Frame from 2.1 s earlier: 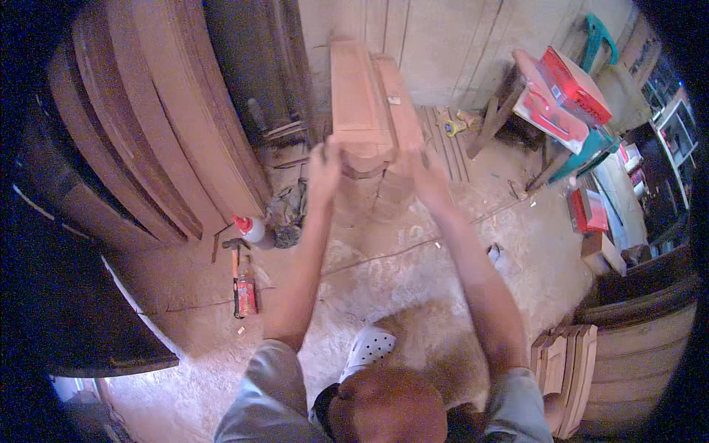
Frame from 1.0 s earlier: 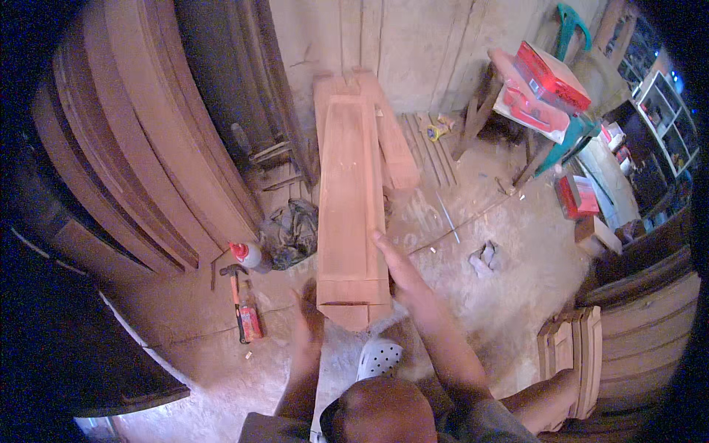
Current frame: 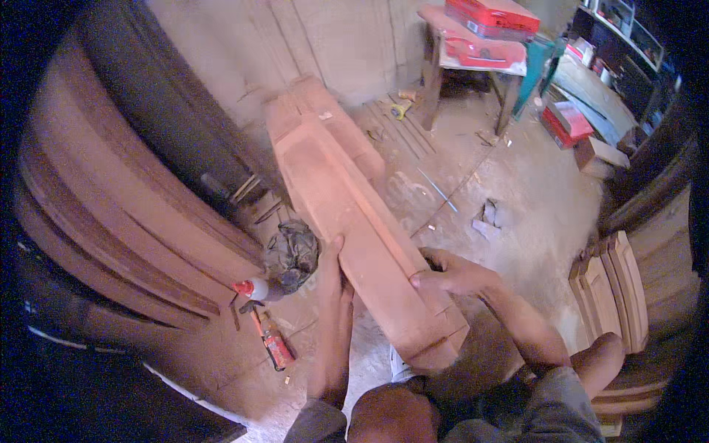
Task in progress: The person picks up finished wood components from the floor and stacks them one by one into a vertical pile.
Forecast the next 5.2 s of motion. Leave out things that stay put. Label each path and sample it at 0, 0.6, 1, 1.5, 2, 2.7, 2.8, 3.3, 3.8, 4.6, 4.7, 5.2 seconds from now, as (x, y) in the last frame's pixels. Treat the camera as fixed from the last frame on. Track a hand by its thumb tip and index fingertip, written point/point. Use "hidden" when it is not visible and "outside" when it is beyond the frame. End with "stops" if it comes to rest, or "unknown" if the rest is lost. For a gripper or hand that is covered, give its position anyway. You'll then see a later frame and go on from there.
bundle of long wooden panels: (360, 238) (519, 221) (612, 247) (602, 330) (608, 312) (607, 312) (607, 312) (620, 311) (616, 314) (623, 310) stops
left hand: (338, 236)/(345, 228) (481, 190)/(466, 172) (627, 234)/(618, 218) (596, 347)/(597, 331) (620, 320)/(607, 320) (622, 325)/(605, 324) (625, 323)/(609, 321) (603, 307)/(591, 307) (585, 232)/(580, 233) (594, 240)/(591, 239) (594, 238)/(590, 234) (581, 237)/(582, 238)
right hand: (415, 281)/(405, 262) (606, 325)/(627, 266) (618, 333)/(624, 326) (622, 391)/(617, 385) (636, 364)/(628, 356) (632, 367)/(625, 361) (634, 369)/(625, 363) (634, 368)/(638, 371) (625, 375)/(624, 366) (627, 371)/(628, 359) (629, 371)/(628, 360) (622, 377)/(622, 364)

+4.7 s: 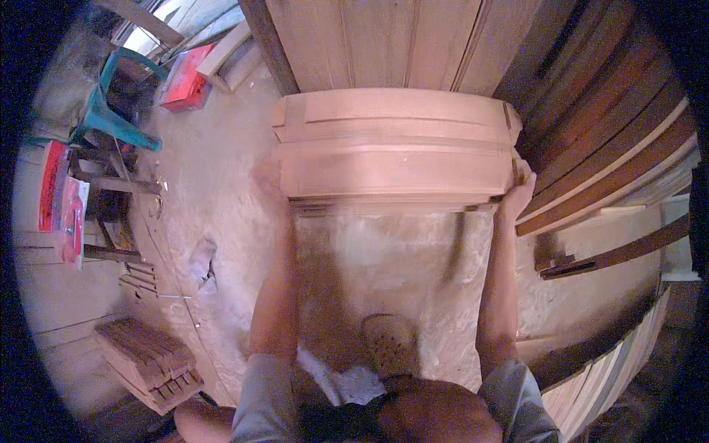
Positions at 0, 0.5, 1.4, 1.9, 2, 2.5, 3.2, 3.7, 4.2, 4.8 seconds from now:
bundle of wooden panels with a white label: (153, 338) (153, 338) (153, 338) (153, 338) (153, 338) (123, 343) (134, 345) (199, 350) (210, 345) (312, 83)
left hand: (258, 168)/(263, 159) (249, 187)/(263, 171) (174, 390)/(167, 369) outside/(175, 435) outside/(180, 437) (245, 425)/(248, 415) (238, 424)/(238, 415) (172, 387)/(178, 370) (156, 376)/(160, 353) (211, 115)/(219, 98)
right hand: (535, 174)/(518, 159) (534, 182)/(516, 166) (411, 269)/(415, 260) (121, 352)/(109, 336) (130, 370)/(120, 354) (145, 371)/(145, 355) (150, 370)/(162, 358) (256, 396)/(267, 381) outside/(366, 430) (575, 122)/(536, 105)

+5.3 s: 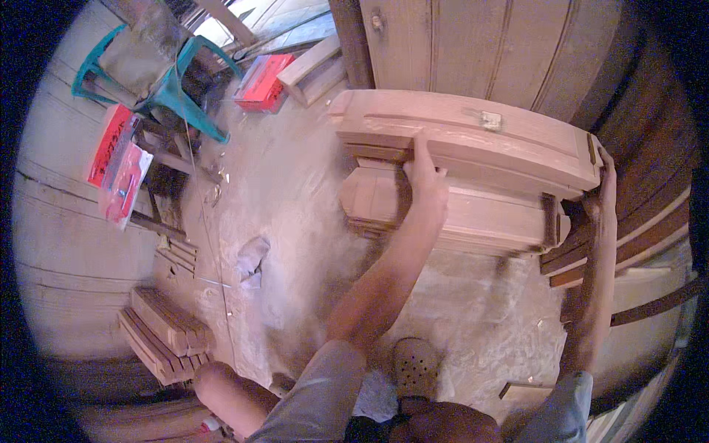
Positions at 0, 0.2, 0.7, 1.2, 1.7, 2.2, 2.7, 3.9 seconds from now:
left hand: (419, 134)/(419, 147) (432, 138)/(417, 148) (431, 145)/(428, 164) (383, 136)/(342, 127) (307, 111)/(328, 103) (295, 127)/(316, 118) (307, 119)/(332, 116) (260, 168)/(274, 171)
right hand: (603, 148)/(585, 137) (592, 149)/(576, 139) (588, 155)/(575, 144) (578, 165)/(591, 169) (599, 178)/(586, 170) (603, 180)/(583, 163) (596, 169)/(579, 161) (570, 208)/(575, 202)

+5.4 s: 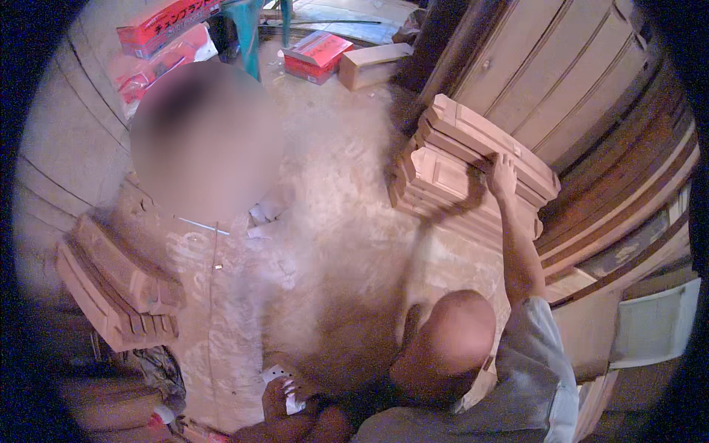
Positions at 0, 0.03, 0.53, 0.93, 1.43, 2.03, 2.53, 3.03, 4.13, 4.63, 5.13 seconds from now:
left hand: (273, 387)/(281, 380) (274, 386)/(281, 378) (274, 381)/(277, 377) (269, 378)/(272, 374) (236, 380)/(240, 373) (245, 381)/(255, 376) (312, 173)/(321, 180) (405, 170)/(397, 171) (405, 162)/(395, 163) (411, 166)/(401, 166) (405, 167)/(394, 166)
right hand: (489, 163)/(498, 158) (489, 161)/(498, 156) (488, 180)/(502, 164) (484, 178)/(498, 162) (451, 170)/(456, 159) (470, 204)/(506, 211) (538, 247)/(529, 242) (539, 236)/(533, 225) (532, 228)/(536, 217) (535, 236)/(526, 229) (534, 232)/(528, 224)

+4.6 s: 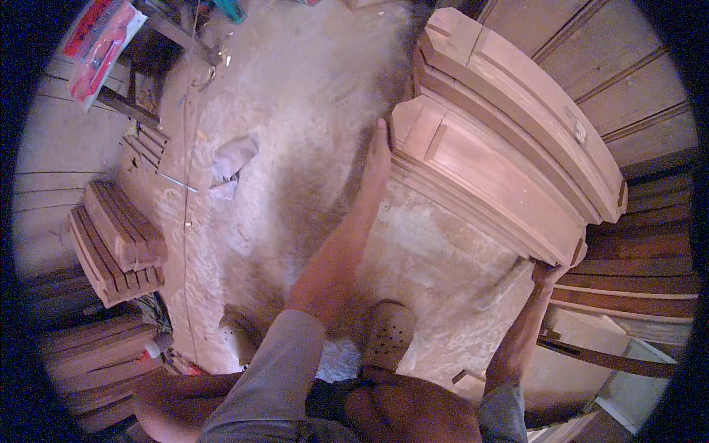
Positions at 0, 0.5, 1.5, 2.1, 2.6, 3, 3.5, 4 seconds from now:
left hand: (398, 121)/(392, 115) (389, 121)/(382, 114) (388, 112)/(381, 106) (381, 43)/(378, 42) (408, 41)/(405, 43) (408, 45)/(402, 48) (414, 52)/(417, 48) (402, 50)/(403, 49)
right hand: (572, 254)/(566, 236) (571, 251)/(569, 234) (582, 253)/(573, 234) (605, 233)/(595, 219) (604, 221)/(602, 211) (609, 224)/(592, 230) (606, 220)/(590, 218) (602, 221)/(589, 210)

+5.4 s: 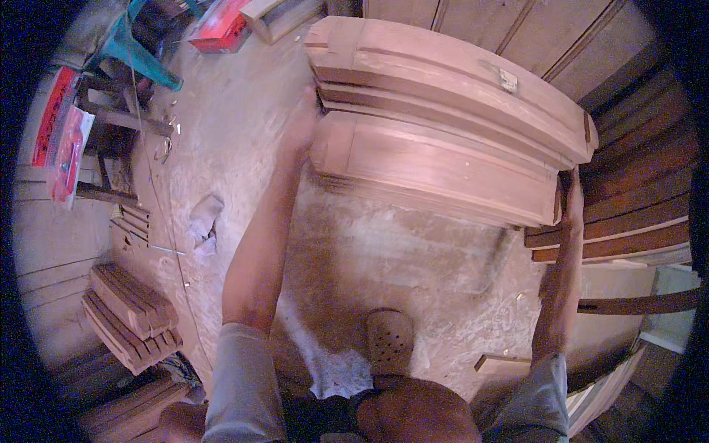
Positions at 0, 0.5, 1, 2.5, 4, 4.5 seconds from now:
bundle of long wooden panels: (111, 334) (111, 334) (111, 334) (111, 334) (111, 344) (143, 362)
left hand: (305, 89)/(322, 86) (298, 86)/(317, 85) (298, 82)/(317, 82) (183, 134)/(181, 117) (141, 367)/(139, 365) (182, 397)/(193, 386)
right hand: (574, 167)/(561, 159) (564, 171)/(553, 169) (568, 172)/(556, 171) (575, 206)/(572, 186) (129, 349)/(138, 344) (196, 385)/(199, 371)

